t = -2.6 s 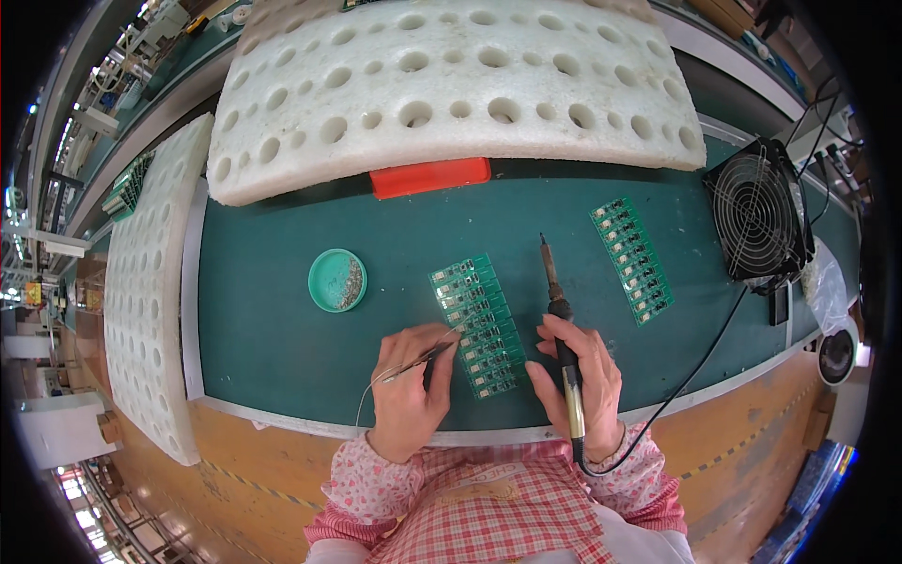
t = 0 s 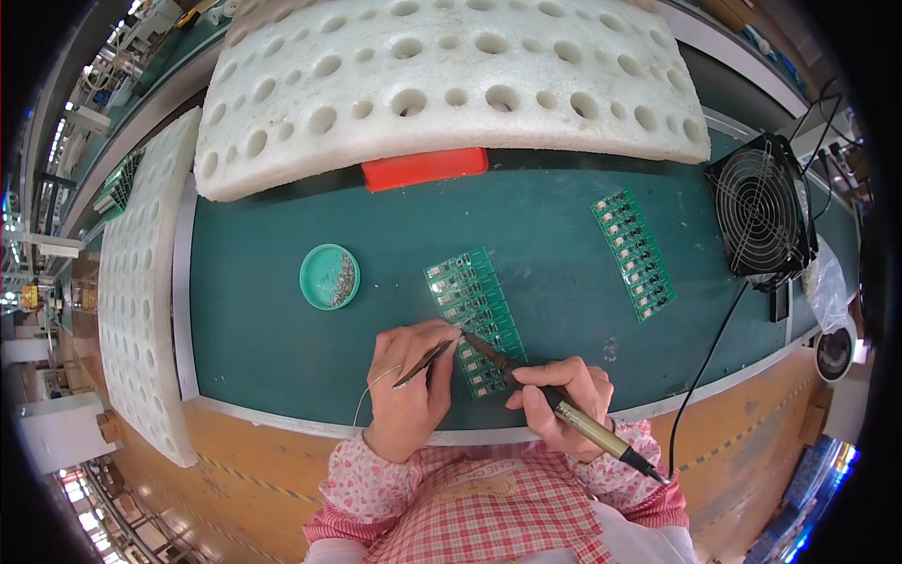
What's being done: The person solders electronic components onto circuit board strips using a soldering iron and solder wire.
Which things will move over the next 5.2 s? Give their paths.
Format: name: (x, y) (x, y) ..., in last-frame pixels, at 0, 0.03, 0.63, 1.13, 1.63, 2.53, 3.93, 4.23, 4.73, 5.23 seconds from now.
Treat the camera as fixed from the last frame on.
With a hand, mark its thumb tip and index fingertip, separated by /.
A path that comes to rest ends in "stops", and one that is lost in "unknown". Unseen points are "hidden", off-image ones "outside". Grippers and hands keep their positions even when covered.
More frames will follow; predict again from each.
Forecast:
soldering iron: (554, 402) (554, 402) (547, 412) (547, 393) (517, 339) (541, 346) (562, 354) (566, 360) (563, 363) (575, 398)
black tweezers: (423, 364) (423, 364) (422, 363) (422, 364) (358, 355) (372, 357) (405, 367) (416, 365) stops
solder wire: (395, 368) (395, 368) (394, 367) (392, 369) (347, 362) (355, 364) (378, 375) (391, 373) stops
left hand: (443, 348)/(454, 331) (443, 348)/(454, 330) (443, 347)/(454, 329) (445, 347)/(452, 330) (388, 347)/(386, 329) (396, 344)/(399, 332) (432, 353)/(435, 340) (442, 354)/(449, 341) stops
right hand: (521, 385)/(529, 373) (520, 386)/(527, 374) (506, 399)/(513, 382) (516, 391)/(522, 371) (496, 367)/(497, 319) (509, 362)/(520, 317) (527, 364)/(544, 329) (536, 363)/(550, 337) (533, 365)/(547, 340) (555, 393)/(563, 377)

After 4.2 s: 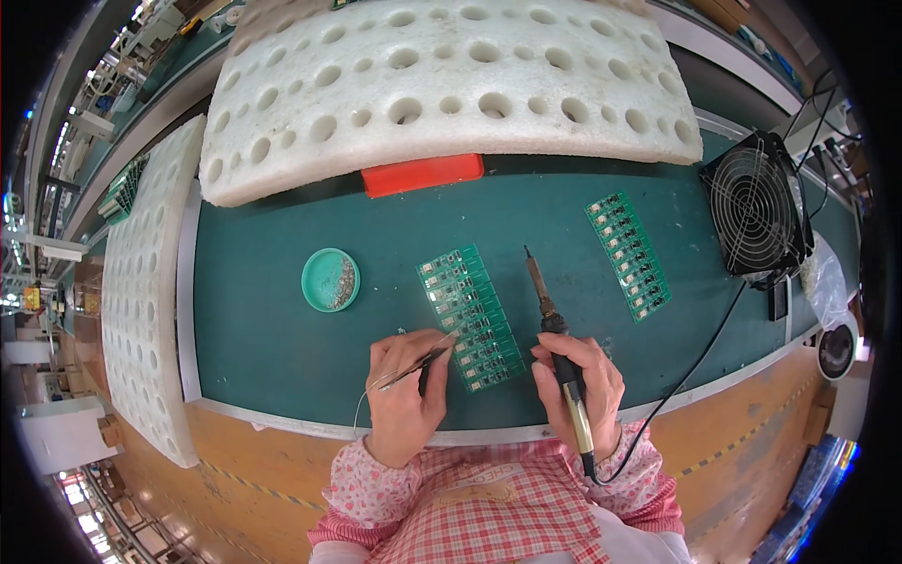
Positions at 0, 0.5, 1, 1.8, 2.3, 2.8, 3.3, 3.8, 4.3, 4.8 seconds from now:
soldering iron: (562, 360) (559, 363) (571, 397) (572, 402) (563, 402) (554, 402) (551, 403) (539, 359) (547, 347) (552, 346)
black tweezers: (414, 367) (416, 369) (417, 370) (419, 370) (421, 371) (424, 372) (424, 372) (428, 362) (359, 355) (374, 362)
solder wire: (390, 374) (388, 377) (388, 379) (390, 377) (390, 377) (391, 378) (390, 379) (392, 373) (344, 364) (352, 371)
left hand: (441, 356)/(447, 343) (440, 355)/(448, 341) (443, 354)/(448, 339) (443, 355)/(451, 339) (443, 355)/(451, 339) (445, 356)/(453, 339) (446, 356)/(453, 338) (446, 354)/(451, 335) (390, 350)/(388, 336) (400, 348)/(402, 337)
right hand: (532, 363)/(545, 337) (530, 366)/(543, 340) (551, 393)/(559, 377) (544, 405)/(555, 383) (529, 392)/(538, 378) (518, 389)/(527, 377) (514, 394)/(518, 380) (518, 373)/(522, 346) (513, 364)/(523, 325) (519, 360)/(530, 323)

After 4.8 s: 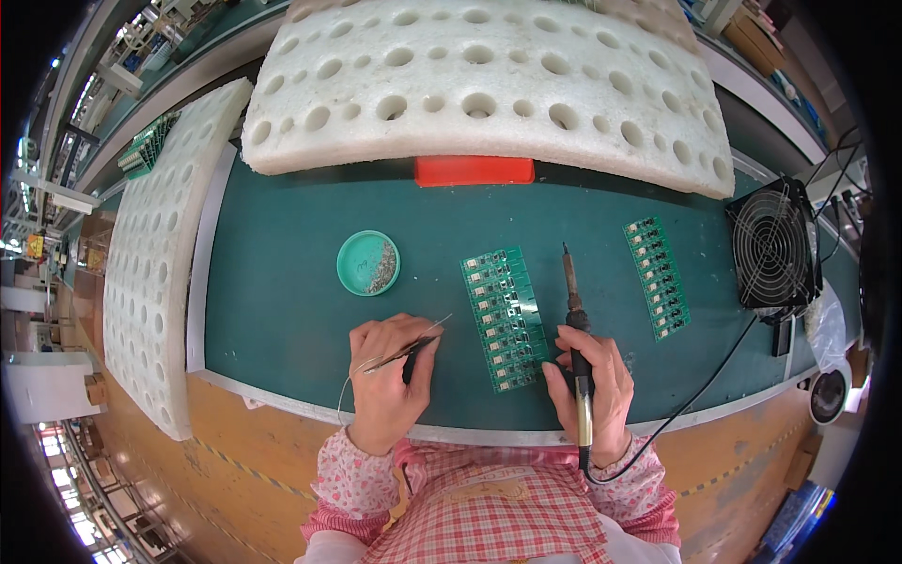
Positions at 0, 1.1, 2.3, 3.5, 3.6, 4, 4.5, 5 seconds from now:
soldering iron: (581, 355) (581, 357) (596, 369) (595, 416) (593, 416) (586, 417) (582, 418) (578, 424)
black tweezers: (402, 352) (403, 354) (448, 377) stops
solder wire: (378, 360) (375, 361) (419, 382) stops
left hand: (429, 342)/(434, 331) (429, 344)/(436, 332) (472, 365)/(484, 351) stops
right hand: (545, 366)/(565, 331) (547, 366)/(566, 330) (562, 373)/(586, 342) (571, 416)/(580, 403) (566, 408)/(575, 400) (555, 403)/(559, 392) (548, 406)/(553, 394) (547, 411)/(550, 399)

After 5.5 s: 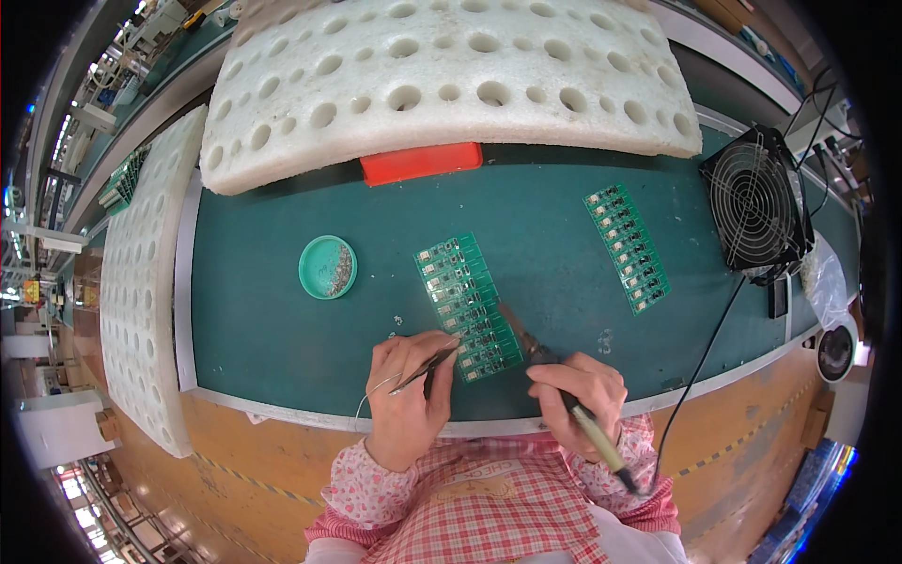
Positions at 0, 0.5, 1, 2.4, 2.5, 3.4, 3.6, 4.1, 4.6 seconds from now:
soldering iron: (561, 392) (525, 333) (544, 334) (546, 336) (546, 336) (546, 336) (546, 337) (562, 349) (558, 349)
wide green circuit board strip: (468, 307) (460, 290) stops
black tweezers: (423, 369) (346, 351) (358, 351) (365, 356) (368, 355) (367, 355) (366, 354) (406, 363) (415, 364)
solder wire: (390, 378) (335, 357) (344, 359) (344, 367) (346, 366) (346, 367) (345, 368) (383, 370) (387, 370)
left hand: (445, 357)/(451, 340) (382, 343)/(380, 327) (386, 343)/(386, 330) (392, 345)/(393, 331) (392, 344)/(394, 330) (390, 345)/(393, 333) (390, 345)/(391, 331) (436, 352)/(439, 340) (441, 351)/(445, 337)
right hand: (533, 384)/(534, 369) (499, 356)/(498, 313) (514, 351)/(517, 313) (516, 351)/(520, 313) (517, 352)/(521, 314) (518, 352)/(522, 314) (518, 352)/(522, 314) (528, 359)/(539, 324) (527, 361)/(537, 325)

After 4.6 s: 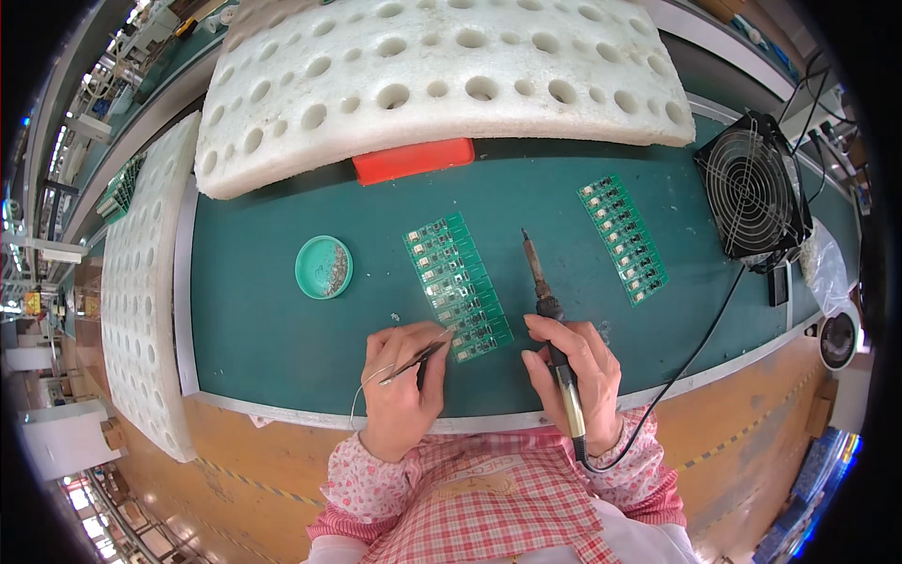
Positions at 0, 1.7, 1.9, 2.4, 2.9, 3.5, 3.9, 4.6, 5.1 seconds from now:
soldering iron: (557, 343) (570, 388) (565, 391) (551, 400) (542, 409) (528, 353) (504, 337) (531, 338) (532, 340)
black tweezers: (414, 361) (418, 363) (419, 363) (421, 363) (417, 363) (413, 363) (356, 353) (363, 347) (365, 348)
solder wire: (386, 368) (387, 368) (388, 368) (390, 368) (387, 368) (382, 368) (338, 365) (345, 359) (347, 359)
right hand: (525, 355)/(534, 319) (556, 388)/(554, 370) (538, 375)/(534, 366) (515, 385)/(523, 373) (504, 398)/(507, 383) (513, 368)/(503, 340) (501, 356)/(478, 317) (520, 349)/(509, 327) (517, 351)/(507, 329)

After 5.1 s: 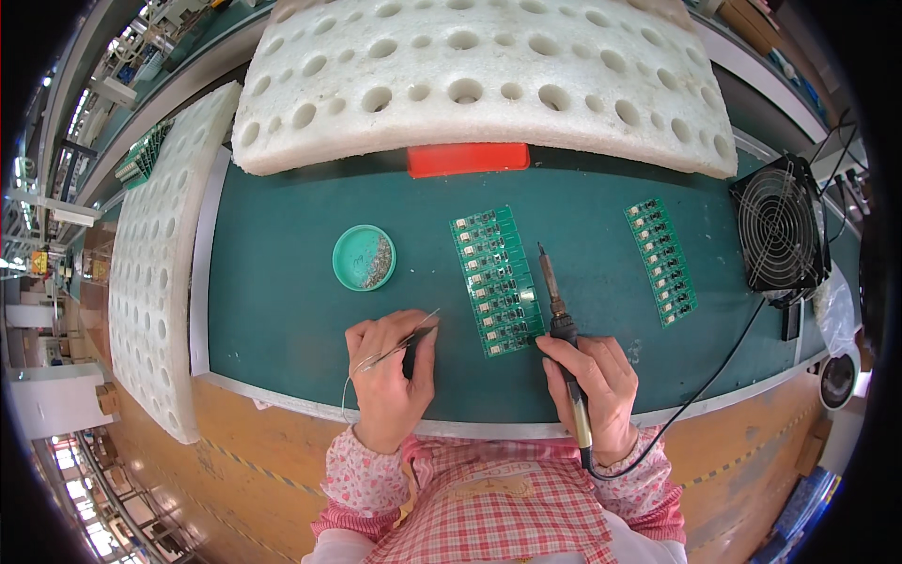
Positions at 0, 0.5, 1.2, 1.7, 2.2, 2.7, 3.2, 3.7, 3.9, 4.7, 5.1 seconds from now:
soldering iron: (568, 352) (568, 353) (568, 354) (567, 354) (567, 354) (586, 371) (583, 371) (604, 394) (616, 408) (605, 407) (594, 408)
black tweezers: (397, 345) (398, 346) (400, 346) (401, 348) (404, 349) (441, 363) (445, 366) stops
solder wire: (378, 355) (378, 356) (379, 357) (377, 359) (379, 360) (417, 368) stops

